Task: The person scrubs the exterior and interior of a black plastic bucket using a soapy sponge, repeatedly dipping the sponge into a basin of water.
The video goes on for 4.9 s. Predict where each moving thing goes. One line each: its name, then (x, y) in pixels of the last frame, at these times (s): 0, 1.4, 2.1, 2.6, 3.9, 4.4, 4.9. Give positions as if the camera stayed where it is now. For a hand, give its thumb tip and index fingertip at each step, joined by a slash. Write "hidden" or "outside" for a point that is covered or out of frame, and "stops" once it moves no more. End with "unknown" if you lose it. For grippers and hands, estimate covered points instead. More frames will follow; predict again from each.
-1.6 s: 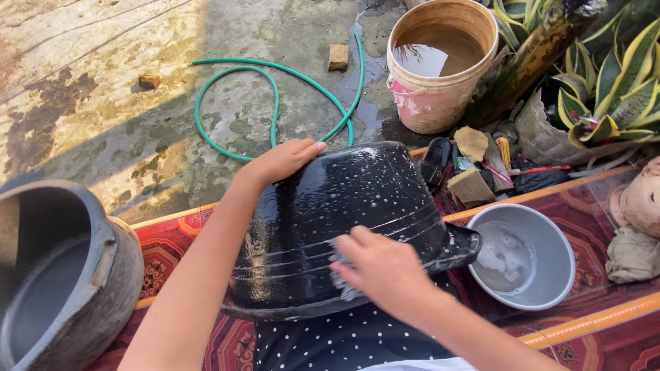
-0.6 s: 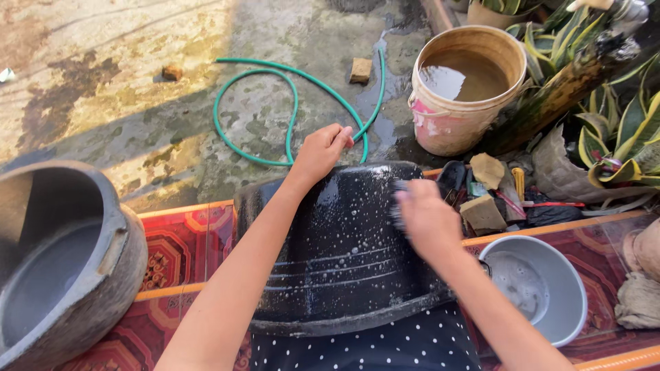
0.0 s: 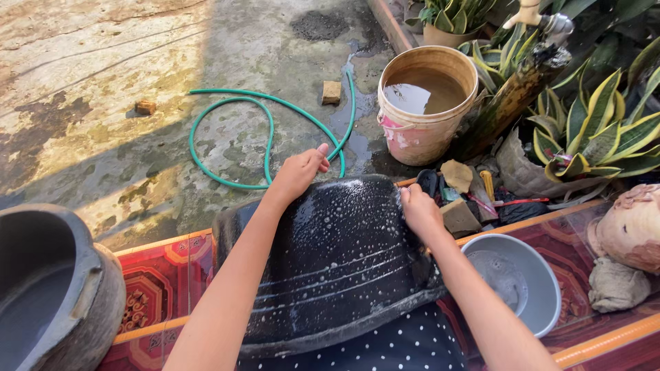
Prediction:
gray soapy scouring sponge: (402, 201) (381, 182) (321, 191) (349, 214) (317, 182) (369, 226) (401, 250)
left hand: (324, 149)/(324, 167) (367, 182)/(369, 173) (317, 198)/(312, 180) (344, 222)/(348, 203) (324, 187)/(315, 172) (356, 238)/(356, 223) (385, 252)/(386, 238)
right hand: (399, 187)/(407, 189) (390, 202)/(393, 180) (331, 194)/(320, 178) (365, 218)/(348, 200) (335, 185)/(326, 171) (390, 229)/(371, 216) (414, 250)/(404, 234)

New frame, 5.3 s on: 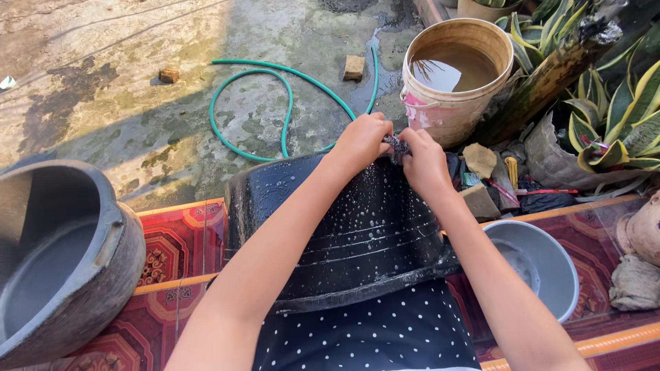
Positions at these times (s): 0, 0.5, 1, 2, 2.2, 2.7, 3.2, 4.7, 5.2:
black plastic bucket: (338, 232) (324, 227) (324, 228) (333, 234) (333, 228) (326, 234) (325, 239) (337, 240) (336, 233)
gray soapy scouring sponge: (395, 147) (329, 140) (435, 207) (340, 170) (422, 189) (279, 182) (358, 249) (383, 262) (342, 276)
left hand: (389, 151)/(386, 138) (333, 145)/(324, 131) (421, 208)/(426, 201) (330, 182)/(329, 162) (410, 187)/(415, 181) (286, 197)/(275, 178) (342, 263)/(344, 239) (366, 280)/(371, 259) (334, 298)/(337, 273)
right hand: (406, 158)/(401, 141) (345, 137)/(336, 126) (436, 213)/(432, 193) (356, 176)/(347, 161) (425, 195)/(418, 174) (308, 187)/(293, 175) (379, 254)/(365, 237) (398, 270)/(388, 252) (364, 280)/(350, 268)

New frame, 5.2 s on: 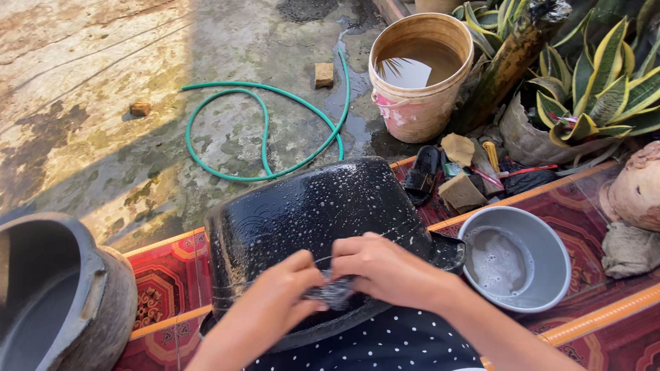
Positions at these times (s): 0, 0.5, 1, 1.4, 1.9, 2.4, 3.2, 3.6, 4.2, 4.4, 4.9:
black plastic bucket: (322, 247) (330, 259) (338, 262) (349, 263) (342, 267) (326, 270) (328, 271) (328, 276) (333, 273) (331, 268) (330, 267)
gray soapy scouring sponge: (332, 291) (380, 248) (382, 270) (342, 277) (250, 316) (422, 298) (377, 271) (346, 208) (334, 192) (381, 200) (342, 236)
left hand: (326, 314)/(327, 288) (356, 199)/(355, 185) (335, 187)/(336, 178) (310, 184)/(304, 185) (321, 202)/(298, 192) (325, 201)/(298, 194) (328, 198)/(299, 188) (322, 203)/(298, 194) (322, 201)/(297, 198) (322, 199)/(297, 197) (318, 210)/(297, 194)
right hand: (355, 291)/(339, 281) (392, 261)/(385, 234) (385, 281)/(392, 258) (348, 295)/(355, 276) (268, 332)/(267, 326) (428, 308)/(415, 299) (380, 269)/(383, 251) (348, 226)/(356, 216) (335, 189)/(348, 188) (381, 197)/(388, 194) (342, 239)/(351, 233)

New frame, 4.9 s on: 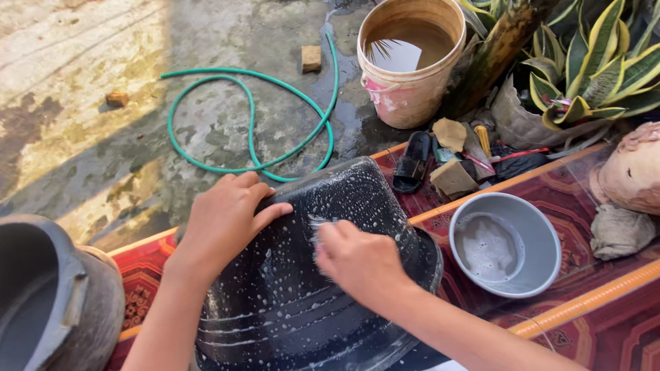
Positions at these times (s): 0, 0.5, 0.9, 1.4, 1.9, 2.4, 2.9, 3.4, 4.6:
gray soapy scouring sponge: (322, 237) (369, 226) (340, 304) (243, 294) (262, 244) (307, 186) (369, 174) (409, 225) (236, 329)
left hand: (292, 212)/(268, 194) (298, 218)/(266, 194) (303, 213)/(269, 184) (309, 170)/(266, 181) (322, 177)/(285, 161) (317, 157)/(281, 174) (285, 183)/(274, 189) (284, 192)/(278, 186) (274, 198)/(263, 195)
right hand: (322, 241)/(331, 232) (371, 228)/(380, 219) (368, 327)/(361, 313) (257, 316)/(252, 304) (274, 265)/(275, 249) (300, 180)/(310, 168) (361, 160)/(370, 158) (408, 214)/(407, 211) (253, 354)/(247, 342)

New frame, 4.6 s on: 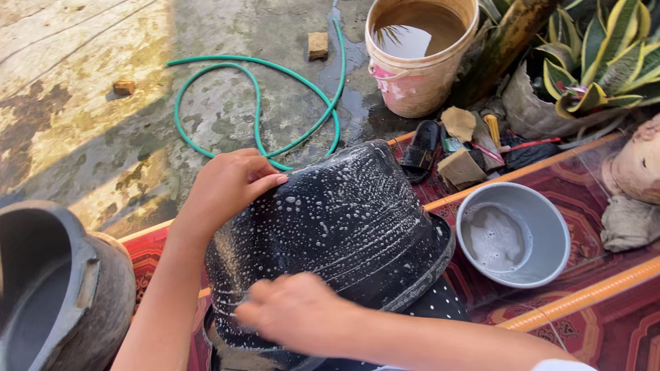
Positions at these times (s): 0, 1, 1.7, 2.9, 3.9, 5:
black plastic bucket: (322, 253) (316, 254) (317, 252) (319, 239) (310, 253) (307, 257)
gray soapy scouring sponge: (247, 306) (376, 192) (399, 184) (396, 200) (306, 186) (285, 173)
left hand: (284, 182)/(274, 179) (294, 179)/(269, 179) (296, 177)/(267, 176) (297, 175)/(266, 176) (302, 173)/(275, 167) (275, 171)/(270, 162)
right hand: (264, 329)/(259, 318) (369, 186)/(380, 183) (390, 172)/(401, 174) (394, 191)/(403, 192) (309, 199)/(320, 193) (293, 181)/(304, 174)

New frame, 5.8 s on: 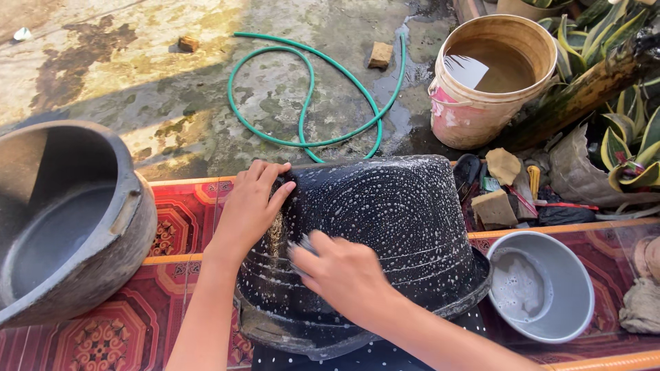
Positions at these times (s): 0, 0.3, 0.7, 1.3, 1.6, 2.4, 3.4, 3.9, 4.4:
black plastic bucket: (359, 253) (356, 253) (359, 243) (356, 248) (352, 253) (357, 265) (383, 246) (372, 261) (374, 252)
gray soapy scouring sponge: (303, 254) (439, 198) (302, 265) (272, 294) (348, 291) (438, 235) (382, 174) (386, 176) (448, 237)
left hand: (292, 187)/(286, 170) (295, 187)/(286, 168) (299, 172)/(279, 165) (294, 182)/(276, 175) (291, 181)/(272, 169) (334, 179)/(323, 169) (346, 180)/(328, 174) (345, 177)/(327, 171) (345, 167)/(324, 169)
right hand: (305, 279)/(302, 259) (432, 182)/(444, 182) (316, 279)/(307, 273) (291, 325)/(287, 323) (373, 319)/(373, 303) (433, 220)/(444, 224) (379, 187)/(388, 184) (387, 181)/(394, 179) (445, 229)/(456, 230)

